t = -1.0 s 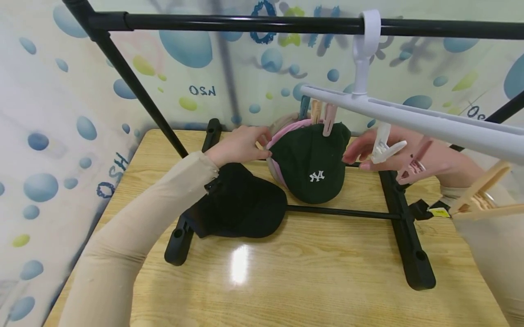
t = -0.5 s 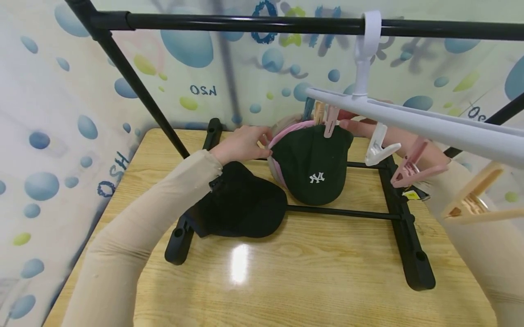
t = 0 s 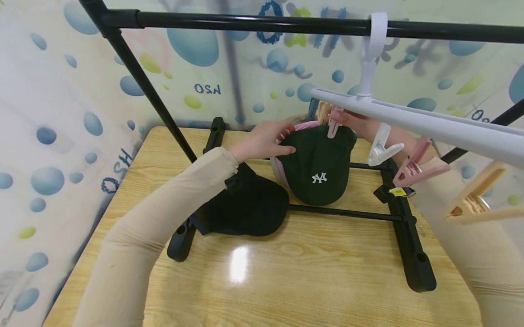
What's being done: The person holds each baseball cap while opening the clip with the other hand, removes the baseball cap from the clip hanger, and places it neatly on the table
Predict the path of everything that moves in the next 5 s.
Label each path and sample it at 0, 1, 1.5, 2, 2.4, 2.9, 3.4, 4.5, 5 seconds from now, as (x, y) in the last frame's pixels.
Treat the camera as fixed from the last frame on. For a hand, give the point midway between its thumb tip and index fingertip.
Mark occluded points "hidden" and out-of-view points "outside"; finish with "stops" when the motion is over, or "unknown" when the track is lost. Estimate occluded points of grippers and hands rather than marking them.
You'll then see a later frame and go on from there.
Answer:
dark green baseball cap: (315, 164) (315, 162) (316, 166) (318, 174) (318, 174) (311, 168) (293, 171) (261, 173) (255, 180)
white hanger with colored clips: (407, 117) (398, 106) (399, 107) (407, 108) (412, 109) (420, 110) (428, 109) (433, 108) (433, 108)
left hand: (290, 141) (306, 141) (308, 145) (306, 161) (297, 160) (283, 153) (272, 146) (250, 149) (238, 157)

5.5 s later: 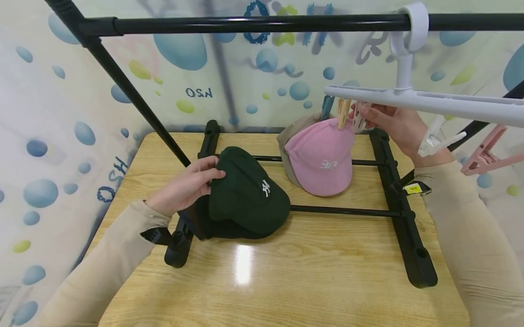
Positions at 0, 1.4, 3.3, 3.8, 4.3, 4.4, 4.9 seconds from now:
dark green baseball cap: (246, 192) (243, 198) (242, 211) stops
pink baseball cap: (322, 158) (322, 158) (322, 158) (322, 158) (322, 158) (309, 165) (311, 168)
white hanger with colored clips: (423, 102) (424, 108) hidden (413, 100) stops
left hand: (221, 172) (198, 189) (207, 170) (252, 160) (284, 150) (290, 150) (299, 157)
right hand: (352, 101) (351, 115) unknown

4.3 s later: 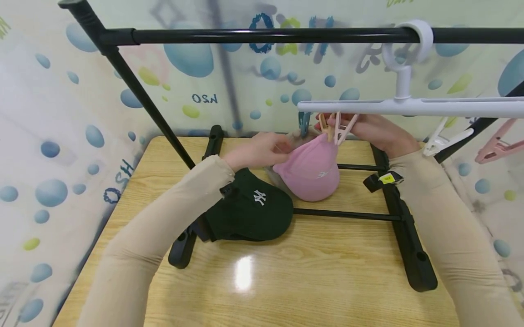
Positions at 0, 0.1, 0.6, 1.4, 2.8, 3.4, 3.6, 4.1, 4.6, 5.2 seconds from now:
pink baseball cap: (310, 167) (310, 167) (313, 169) (310, 169) (303, 171) (279, 163) (275, 166) (269, 182) (260, 190) (260, 196)
white hanger with colored clips: (409, 107) (409, 107) (409, 107) (406, 105) hidden (423, 123) stops
left hand: (287, 154) (292, 153) (301, 161) (300, 161) (286, 150) (280, 142) (279, 145) (271, 156) (252, 157) (232, 168)

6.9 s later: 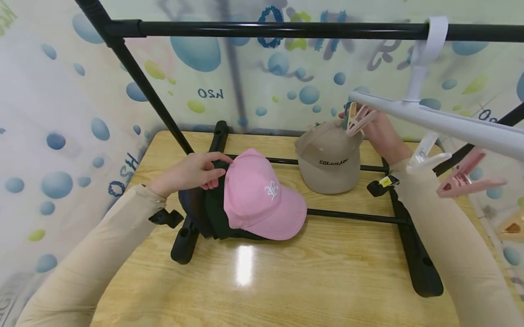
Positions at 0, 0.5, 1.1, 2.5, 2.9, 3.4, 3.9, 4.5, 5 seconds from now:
beige baseball cap: (328, 158) (322, 164) (314, 172) (318, 175) (320, 177) (321, 178) (323, 177) (321, 178) (311, 180)
white hanger with colored clips: (432, 120) (443, 116) (464, 108) (468, 108) (466, 106) (468, 105) (470, 104) (474, 107) (477, 105)
left hand: (223, 168) (224, 168) (231, 166) (315, 150) (322, 153) (324, 155) (323, 160) (324, 160) (315, 148)

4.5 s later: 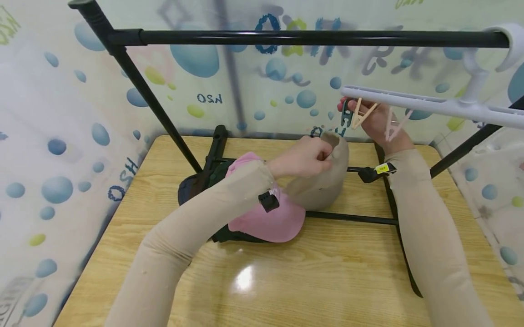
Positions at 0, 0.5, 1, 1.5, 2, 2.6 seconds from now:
beige baseball cap: (319, 180) (309, 182) (303, 183) (301, 188) (295, 194) (286, 198)
white hanger with colored clips: (463, 109) (466, 107) (468, 110) (451, 103) stops
left hand: (321, 163) (312, 150) (306, 152) (303, 159) (298, 164) (267, 170)
right hand: (339, 101) (342, 105) (347, 107) (341, 125) (339, 140) (338, 149)

